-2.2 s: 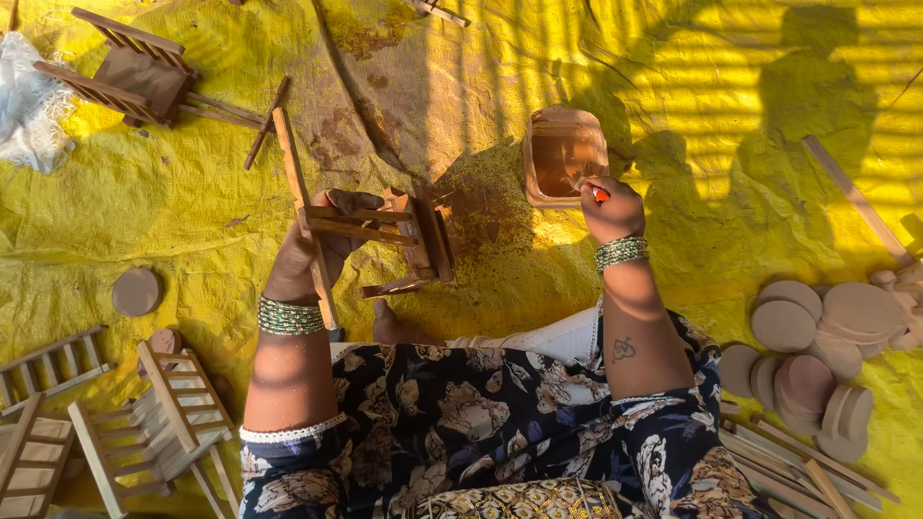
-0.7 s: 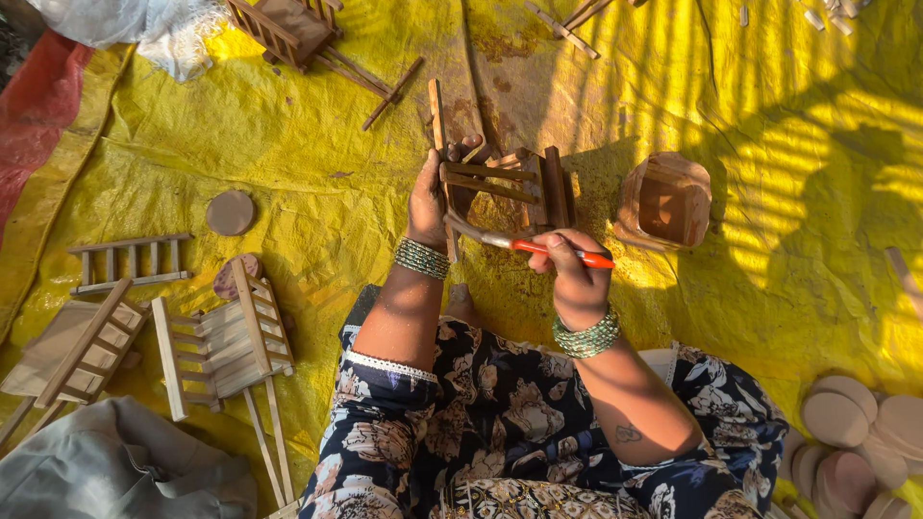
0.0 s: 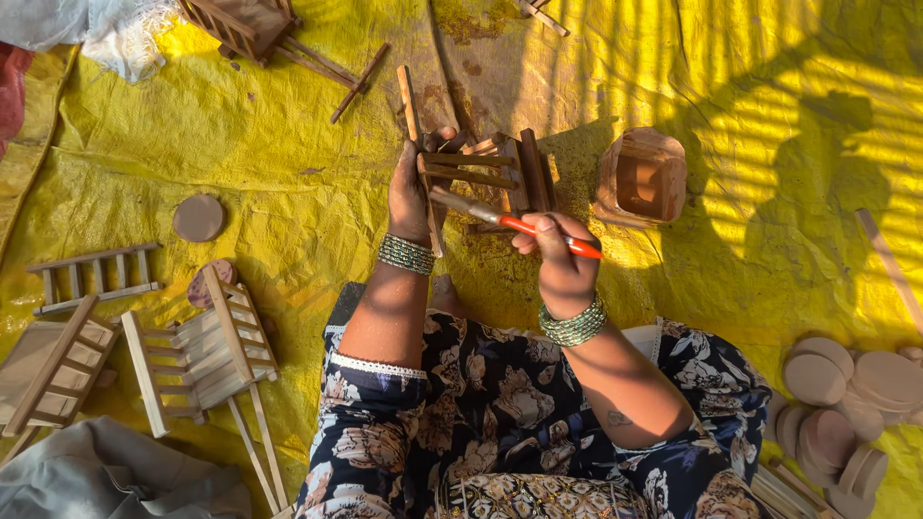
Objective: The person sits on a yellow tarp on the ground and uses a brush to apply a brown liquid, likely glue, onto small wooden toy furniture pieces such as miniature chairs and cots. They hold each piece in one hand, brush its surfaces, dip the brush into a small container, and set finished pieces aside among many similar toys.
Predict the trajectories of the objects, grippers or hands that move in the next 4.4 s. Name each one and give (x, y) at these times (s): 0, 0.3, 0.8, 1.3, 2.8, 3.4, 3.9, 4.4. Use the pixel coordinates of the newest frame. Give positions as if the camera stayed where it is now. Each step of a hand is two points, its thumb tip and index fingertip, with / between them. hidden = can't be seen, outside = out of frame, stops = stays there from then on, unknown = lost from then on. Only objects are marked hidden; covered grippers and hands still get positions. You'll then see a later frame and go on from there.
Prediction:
wooden toy bullock cart: (502, 173) (499, 175) (494, 170) (484, 161) (478, 161) (494, 172) (493, 175) (543, 197)
orange-handled paintbrush: (513, 223) (532, 270) (525, 274) (487, 283) (483, 281) (493, 284) (519, 274) (540, 256)
left hand: (405, 142)/(436, 144) (403, 145)/(433, 148) (377, 145)/(405, 151) (351, 147)/(379, 149) (338, 152)/(365, 154) (396, 152)/(413, 139) (434, 181)/(430, 164) (475, 226)/(481, 184)
right hand: (546, 226)/(528, 228) (561, 269)/(546, 266) (549, 285)/(538, 277) (504, 307)/(501, 293) (497, 302)/(492, 288) (508, 296)/(501, 279) (534, 291)/(527, 284) (550, 281)/(554, 264)

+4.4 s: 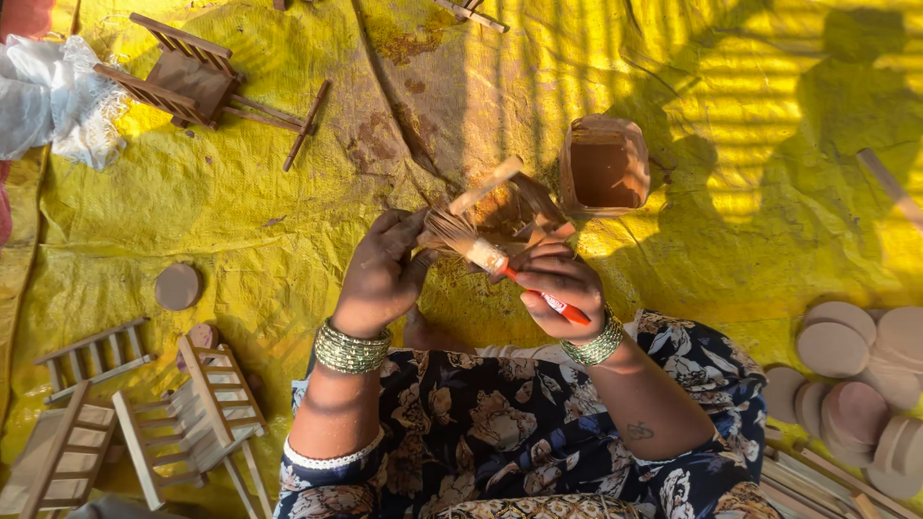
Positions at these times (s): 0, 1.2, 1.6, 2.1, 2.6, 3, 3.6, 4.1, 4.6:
wooden toy bullock cart: (498, 209) (497, 212) (500, 216) (495, 218) (494, 222) (492, 222) (495, 221) (501, 218) (497, 233)
orange-handled paintbrush: (506, 270) (569, 197) (604, 161) (548, 225) (545, 221) (550, 212) (611, 186) (586, 213) (539, 242)
left hand: (434, 251)/(432, 209) (461, 195)/(451, 172) (467, 200)/(456, 179) (465, 202)/(451, 175) (461, 207)/(449, 179) (461, 205)/(446, 175) (460, 205)/(445, 174) (465, 204)/(455, 182) (469, 211)/(455, 176)
right hand: (522, 293)/(521, 276) (570, 213)/(575, 198) (606, 194)/(610, 175) (567, 237)/(566, 219) (556, 240)/(557, 223) (559, 237)/(560, 219) (602, 214)/(607, 195) (587, 239)/(593, 217) (559, 256)/(557, 241)

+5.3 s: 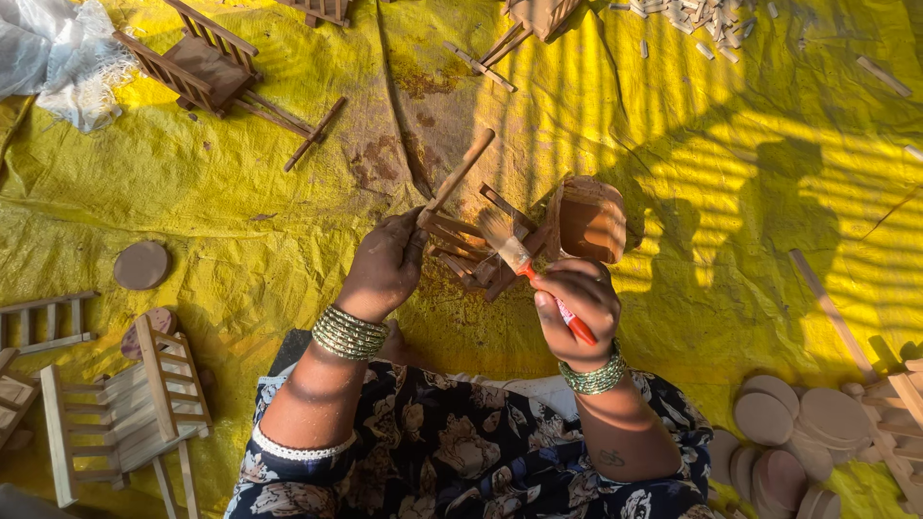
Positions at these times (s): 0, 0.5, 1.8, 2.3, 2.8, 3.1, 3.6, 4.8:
wooden toy bullock cart: (473, 242) (464, 227) (471, 222) (477, 247) (481, 257) (484, 263) (484, 264) (446, 229)
orange-handled paintbrush: (532, 274) (531, 250) (517, 258) (529, 253) (543, 276) (551, 271) (559, 271) (526, 245)
left hand: (424, 232)/(423, 208) (391, 216)/(386, 187) (403, 228)/(397, 197) (429, 234)/(409, 214) (462, 280)/(460, 252) (462, 292)/(466, 260) (452, 291)/(455, 257) (356, 212)/(341, 190)
right hand: (534, 291)/(535, 276) (529, 259)/(530, 248) (519, 264)/(515, 252) (531, 261)/(531, 249) (540, 280)/(536, 270) (567, 283)/(561, 272) (575, 276)/(574, 271) (536, 253)/(532, 245)

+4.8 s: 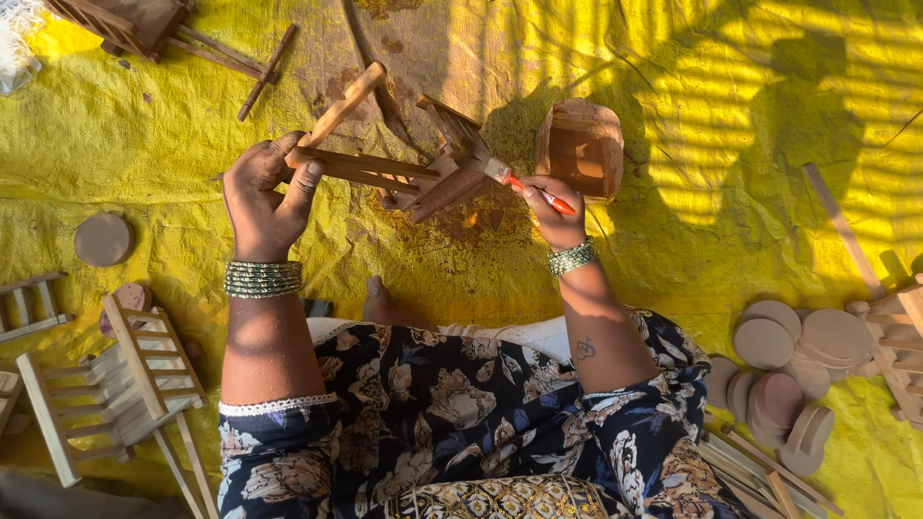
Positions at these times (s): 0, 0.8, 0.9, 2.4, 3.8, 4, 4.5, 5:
orange-handled paintbrush: (516, 182) (523, 186) (519, 184) (415, 261) (457, 260) (432, 271) (457, 212) (457, 225)
left hand: (324, 163)/(305, 139) (293, 152)/(293, 146) (291, 152)/(292, 146) (284, 157)/(266, 132) (283, 159)/(282, 140) (285, 161)/(284, 138) (313, 171)/(285, 133) (311, 173)/(283, 130)
right hand: (527, 189)/(523, 181) (536, 190)/(533, 186) (529, 189)/(527, 182) (420, 291)/(418, 271) (458, 283)/(444, 269) (451, 291)/(439, 286) (458, 246)/(455, 227) (463, 250)/(457, 219)

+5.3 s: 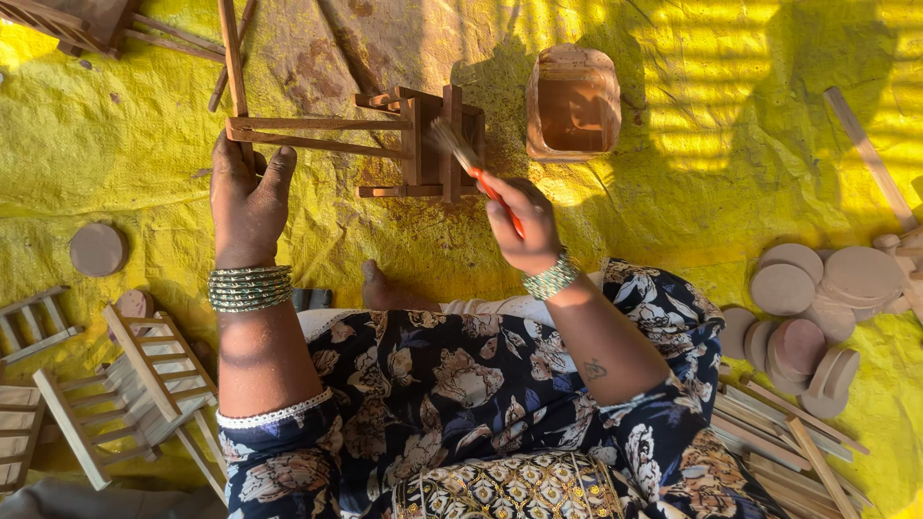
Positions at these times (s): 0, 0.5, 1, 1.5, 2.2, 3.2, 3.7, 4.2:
wooden toy bullock cart: (407, 140) (384, 144) (373, 141) (373, 142) (382, 138) (390, 144) (372, 161) (364, 152)
orange-handled paintbrush: (477, 176) (502, 159) (487, 199) (474, 215) (482, 206) (455, 220) (496, 195) (489, 174)
left hand: (289, 151)/(246, 113) (239, 136)/(217, 127) (226, 133)/(218, 136) (226, 133)/(218, 141) (222, 146)/(231, 154) (227, 128)/(206, 134) (198, 142)/(177, 146) (175, 147)/(151, 138)
right hand: (489, 202)/(480, 178) (505, 186)/(500, 159) (496, 218)/(486, 199) (474, 243)/(472, 216) (479, 227)/(479, 201) (466, 241)/(454, 216) (515, 226)/(501, 200) (499, 198)/(492, 175)

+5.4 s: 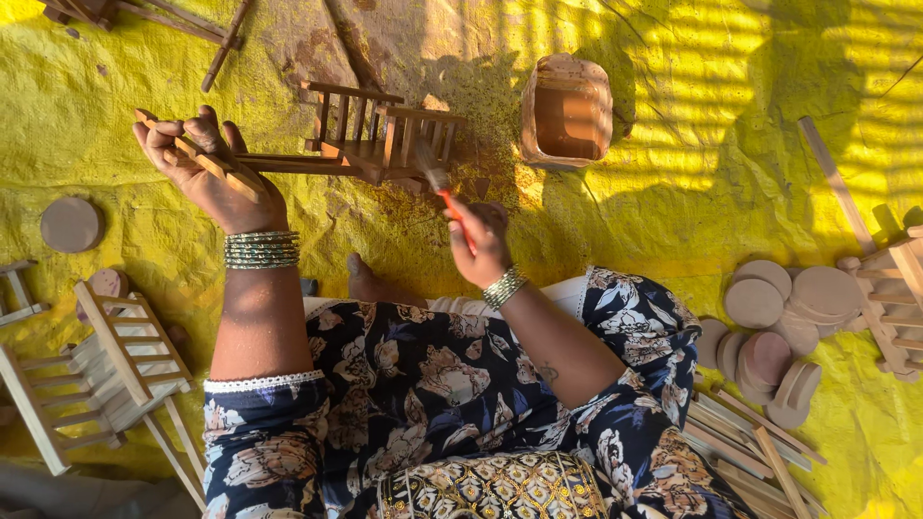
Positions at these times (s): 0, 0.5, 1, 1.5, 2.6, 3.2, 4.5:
wooden toy bullock cart: (358, 144) (347, 168) (354, 159) (367, 168) (365, 160) (386, 166) (393, 167)
orange-handled paintbrush: (446, 196) (457, 216) (449, 212) (413, 233) (448, 184) (434, 190) (494, 170)
left hand: (193, 124)/(167, 128) (194, 116)/(142, 104) (164, 157)/(201, 124) (194, 146)/(242, 136) (210, 135)/(238, 134) (291, 143)/(317, 151) (296, 158)/(311, 146)
right hand: (453, 223)/(448, 198) (458, 223)/(457, 201) (460, 223)/(454, 212) (422, 242)/(414, 229) (466, 181)/(454, 182) (441, 219)/(435, 196) (515, 201)/(512, 181)

